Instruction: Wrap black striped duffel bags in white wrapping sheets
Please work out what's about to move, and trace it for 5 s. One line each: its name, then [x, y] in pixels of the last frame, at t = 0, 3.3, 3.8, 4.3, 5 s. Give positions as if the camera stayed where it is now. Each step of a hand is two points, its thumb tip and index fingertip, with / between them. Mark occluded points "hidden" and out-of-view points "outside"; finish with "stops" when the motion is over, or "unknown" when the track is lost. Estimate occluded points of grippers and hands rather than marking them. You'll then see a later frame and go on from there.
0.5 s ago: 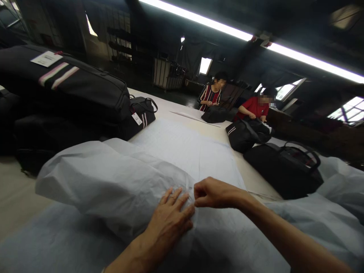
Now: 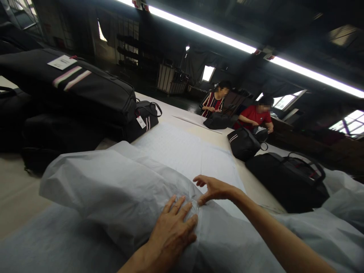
duffel bag wrapped in white sheet: [162, 209] [178, 201] [174, 203] [168, 208] [136, 200]
strip of clear tape: hidden hidden hidden [314, 240] [139, 172]

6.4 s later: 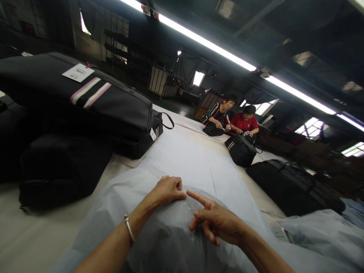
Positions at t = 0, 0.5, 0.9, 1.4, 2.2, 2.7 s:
duffel bag wrapped in white sheet: [171, 231] [169, 232] [187, 224] [193, 215] [182, 233] [185, 225]
strip of clear tape: [188, 206] [189, 204] [190, 205] [190, 197] [191, 206] [191, 206]
left hand: [183, 195]/[179, 192] [182, 194]/[182, 190] [181, 204]/[191, 206] stops
right hand: [195, 211]/[189, 193] [195, 209]/[191, 195] [197, 212]/[187, 195] [206, 194]/[191, 191] [203, 178]/[199, 172] [191, 185]/[189, 173]

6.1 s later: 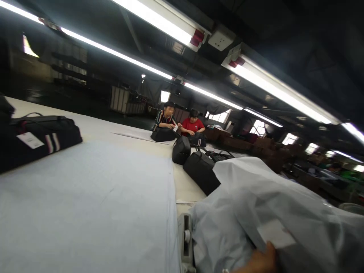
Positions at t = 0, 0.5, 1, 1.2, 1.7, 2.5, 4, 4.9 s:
white wrapping sheet: [142, 209] [142, 209] [142, 209] [142, 209] outside outside outside outside

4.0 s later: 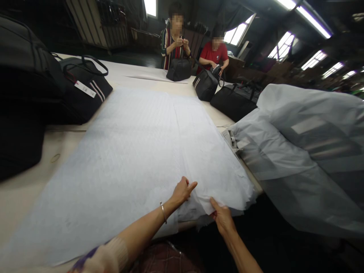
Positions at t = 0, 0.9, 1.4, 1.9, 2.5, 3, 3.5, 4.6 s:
white wrapping sheet: [208, 152] [205, 156] [197, 159] [197, 154] [200, 147] [201, 142] [194, 139] [194, 147]
left hand: [195, 182]/[190, 184] [173, 176]/[171, 179] [169, 191]/[169, 193] [170, 195]/[170, 197] [176, 137]/[174, 140] [180, 129]/[178, 131] [170, 128]/[170, 127] [167, 166]/[170, 158]
right hand: [210, 196]/[209, 197] [226, 202]/[229, 202] [223, 193]/[228, 185] [171, 178]/[171, 168] [167, 183]/[167, 170] [166, 182]/[167, 170] [165, 184]/[166, 170] [170, 178]/[168, 168]

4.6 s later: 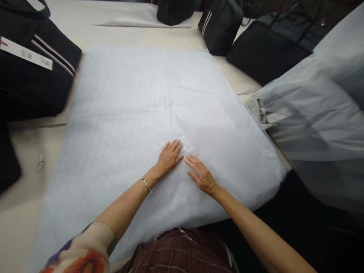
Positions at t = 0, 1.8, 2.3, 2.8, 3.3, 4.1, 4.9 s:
white wrapping sheet: [213, 129] [208, 123] [208, 123] [208, 123] [208, 123] [223, 138] [218, 136]
strip of clear tape: hidden hidden [273, 127] [290, 145] [188, 215] [194, 211] [186, 215]
right hand: [190, 174]/[185, 162] [271, 119]/[267, 122] [279, 125]/[273, 128] [294, 142]/[287, 139] [193, 219]/[185, 216] [197, 210]/[204, 212] [191, 227]/[180, 209]

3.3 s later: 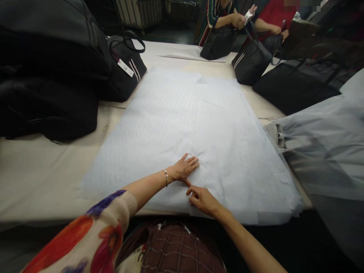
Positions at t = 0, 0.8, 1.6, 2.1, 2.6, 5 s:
white wrapping sheet: [230, 148] [234, 149] [229, 146] [224, 140] stops
strip of clear tape: [188, 195] [193, 196] [185, 200] [190, 203] hidden hidden
right hand: [191, 201]/[185, 196] [196, 197]/[202, 201] [187, 214]/[182, 194] [191, 230]/[182, 221] [262, 207]/[267, 204] unknown

